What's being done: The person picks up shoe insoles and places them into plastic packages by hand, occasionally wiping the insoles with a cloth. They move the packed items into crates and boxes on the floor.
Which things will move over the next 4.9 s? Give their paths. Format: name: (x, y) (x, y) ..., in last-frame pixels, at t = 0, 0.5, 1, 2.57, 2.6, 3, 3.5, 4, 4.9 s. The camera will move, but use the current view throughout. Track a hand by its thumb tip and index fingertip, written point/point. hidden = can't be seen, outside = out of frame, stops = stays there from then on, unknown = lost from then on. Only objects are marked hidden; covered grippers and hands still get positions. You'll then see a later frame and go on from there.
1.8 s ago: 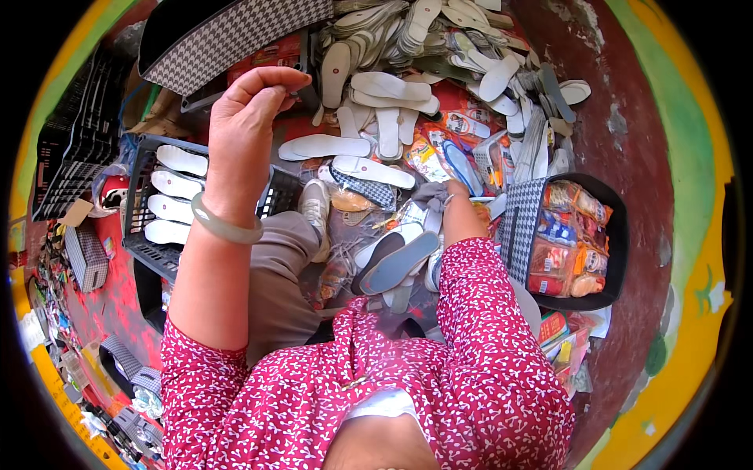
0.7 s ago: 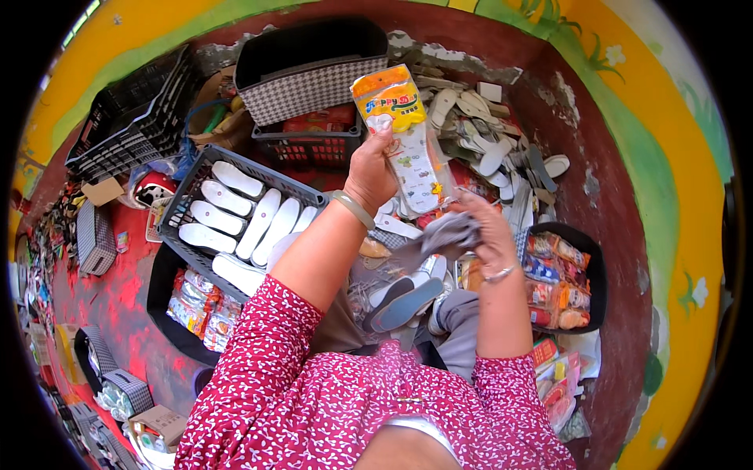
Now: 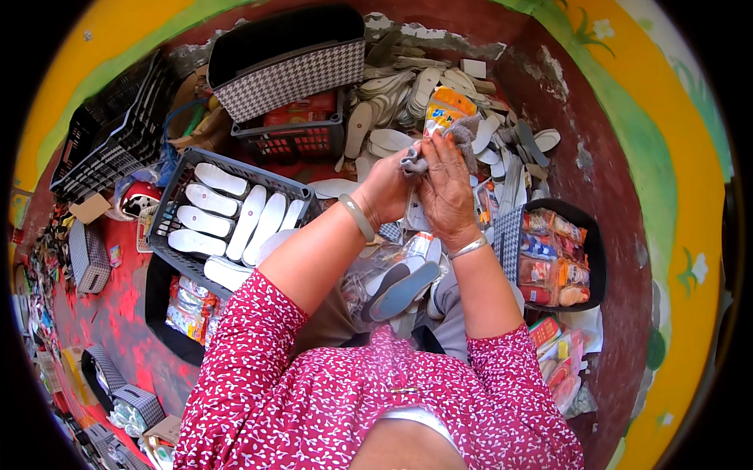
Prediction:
gray wiping cloth: (447, 141) (450, 131) (427, 143) (521, 188) (522, 188) (516, 172) (480, 145) (442, 174) (447, 190)
yellow and orange insole package: (442, 132) (437, 186) (426, 123) (435, 201) (436, 204) (439, 215) (431, 204) (424, 207) (412, 223)
left hand: (417, 140)/(444, 145) (433, 158)/(455, 174) (400, 127)/(426, 129) (433, 200)/(445, 179) (433, 202)/(446, 183) (438, 215)/(450, 198) (433, 199)/(443, 179) (453, 180)/(468, 155) (441, 207)/(456, 181)
right hand: (421, 176)/(425, 141) (453, 148)/(467, 120) (403, 199)/(394, 165) (548, 162)/(545, 154) (547, 161)/(544, 153) (536, 157)/(534, 149) (489, 171)/(489, 151) (479, 165)/(479, 149) (456, 176)/(459, 169)

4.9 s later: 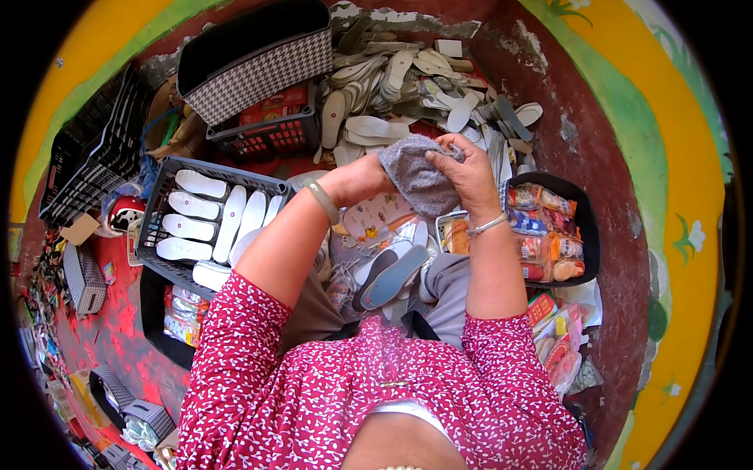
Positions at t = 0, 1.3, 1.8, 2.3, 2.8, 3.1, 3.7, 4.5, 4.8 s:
gray wiping cloth: (420, 170) (462, 115) (370, 142) (377, 177) (435, 165) (431, 176) (395, 156) (380, 139) (444, 104)
yellow and orange insole package: (386, 208) (405, 147) (364, 118) (331, 102) (412, 123) (408, 133) (373, 115) (389, 113) (411, 173)
left hand: (415, 189)/(429, 160) (400, 139)/(409, 123) (354, 116)/(368, 113) (316, 99)/(320, 85) (404, 126)/(409, 109) (399, 127)/(405, 116) (370, 103)/(397, 109) (358, 104)/(405, 104) (417, 148)/(437, 159)
right hand: (428, 155)/(431, 148) (489, 117)/(480, 105) (370, 178)/(365, 151) (386, 190)/(378, 173) (447, 137)/(438, 122) (417, 150)/(417, 136) (387, 172)/(393, 157) (389, 166)/(388, 129) (434, 137)/(447, 106)

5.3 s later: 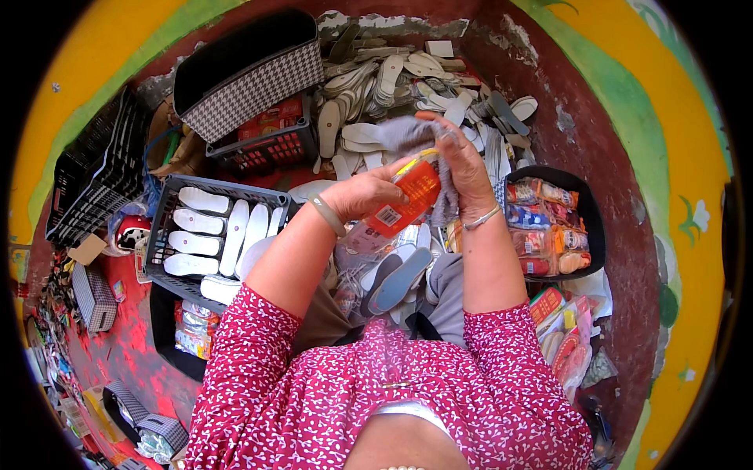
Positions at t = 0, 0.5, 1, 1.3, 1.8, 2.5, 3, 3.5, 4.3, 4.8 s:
gray wiping cloth: (418, 143) (453, 137) (421, 130) (366, 157) (360, 161) (454, 116) (439, 152) (432, 178) (431, 215) (407, 223)
yellow and orange insole package: (400, 202) (404, 208) (387, 159) (356, 140) (366, 134) (401, 157) (369, 143) (158, 322) (222, 313) (238, 316)
left hand: (407, 200)/(427, 163) (419, 176)/(432, 170) (374, 130)/(401, 132) (337, 120)/(364, 114) (348, 121)/(379, 113) (393, 139)/(414, 136) (353, 126)/(374, 107) (145, 326)/(140, 313) (216, 316)/(213, 311) (233, 316)/(230, 312)
right hand: (447, 133)/(422, 122) (430, 122)/(451, 139) (442, 122)/(438, 96) (362, 177)/(358, 148) (361, 166)/(363, 135) (458, 121)/(464, 99) (436, 137)/(439, 135) (426, 151)/(433, 155) (426, 203)/(431, 193) (400, 220)/(408, 211)

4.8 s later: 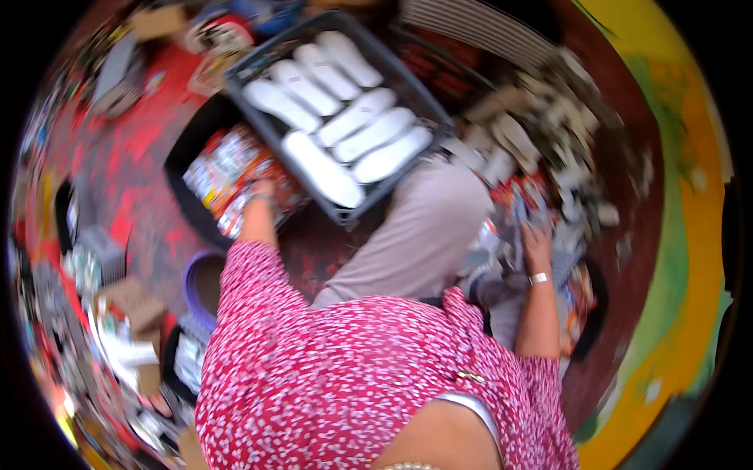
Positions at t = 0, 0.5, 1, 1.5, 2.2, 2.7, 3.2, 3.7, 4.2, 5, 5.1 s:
gray wiping cloth: (518, 235) (503, 298) (568, 247) hidden hidden (575, 239) (558, 254) (578, 267) (543, 243) (538, 251) (538, 248)
pair of blue-edged insoles: (532, 228) (532, 228) (532, 228) (519, 217) (513, 214) (574, 189) (572, 203) (575, 202) (543, 187) (537, 165) (539, 165)
left hand: (269, 180)/(267, 173) (323, 72)/(329, 56) (566, 168)/(572, 168) (575, 160)/(578, 164) (580, 172)/(583, 178) (572, 170)/(566, 170) (577, 196)/(576, 204) (565, 156)/(569, 163) (563, 173)/(570, 192) (534, 133)/(541, 147) (536, 133)/(543, 144)
right hand: (517, 230)/(523, 227) (513, 279)/(508, 257) (574, 230)/(572, 228) (513, 231)/(513, 230) (520, 227)/(518, 228) (580, 209)/(569, 198) (575, 220)/(574, 217) (598, 237)/(595, 230) (556, 202)/(546, 199) (544, 208)/(535, 209) (548, 207)/(538, 206)

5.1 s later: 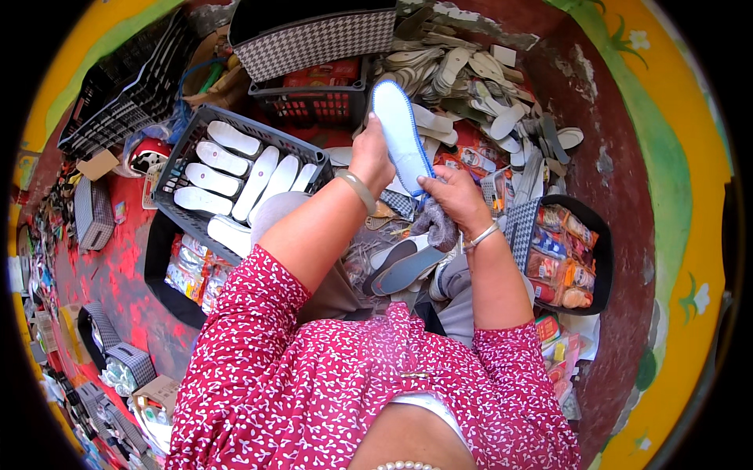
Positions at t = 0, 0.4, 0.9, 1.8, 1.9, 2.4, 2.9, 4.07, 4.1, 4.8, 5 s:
gray wiping cloth: (435, 224) (438, 223) (435, 226) (450, 219) (450, 220) (449, 213) (461, 224) (529, 238) (528, 239) (534, 235) (538, 243)
pair of blue-edged insoles: (402, 139) (411, 125) (415, 120) (407, 129) (406, 129) (412, 121) (440, 149) (548, 218) (548, 220) (547, 215) (550, 221)
left hand: (371, 113)/(394, 116) (383, 99)/(433, 107) (404, 103)/(433, 125) (385, 91)/(388, 88) (385, 93)/(388, 89) (396, 97)/(401, 89) (433, 144)/(439, 135) (451, 170)/(452, 171) (452, 172)/(453, 174) (452, 180)/(453, 182) (451, 179)/(452, 180)
right hand: (418, 177)/(415, 181) (429, 168)/(418, 171) (424, 173)/(413, 176) (438, 177)/(435, 178) (437, 180)/(434, 179) (454, 160)/(445, 163) (445, 185)/(448, 183) (539, 219)/(540, 219) (538, 220)/(539, 220) (544, 215)/(545, 213) (543, 226)/(542, 220)

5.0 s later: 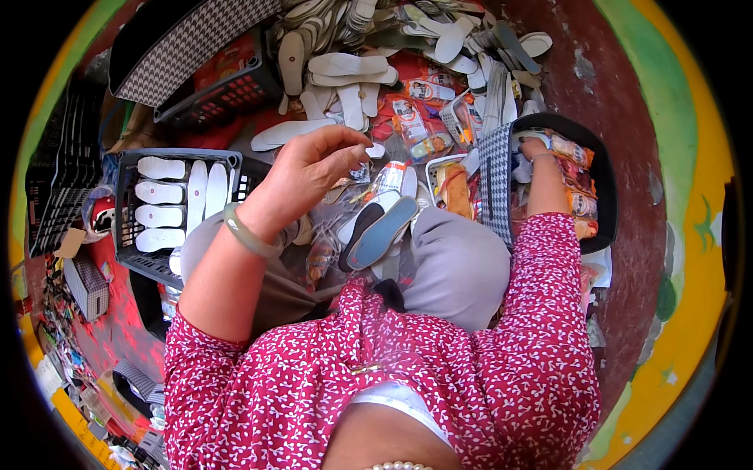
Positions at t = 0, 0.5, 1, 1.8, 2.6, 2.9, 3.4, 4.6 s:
gray wiping cloth: (521, 167) hidden hidden (418, 111) (379, 88) (294, 158) (399, 84) (499, 96)
red-trimmed package of green dotted insoles: (431, 146) (431, 146) (433, 147) (356, 44) (294, 103) (312, 88) (364, 168) (347, 161)
left hand: (358, 150)/(366, 147) (331, 119)/(347, 120) (319, 136)/(341, 134) (313, 101)/(327, 100) (258, 79)/(306, 59) (286, 82)/(341, 71) (359, 141)/(392, 159) (326, 139)/(353, 121)
right hand: (523, 147)/(520, 140) (433, 123)/(426, 116) (413, 166)/(416, 163) (426, 63)/(431, 58) (412, 111)/(446, 35) (311, 180)/(272, 160) (411, 82)/(406, 45) (513, 75)/(525, 61)

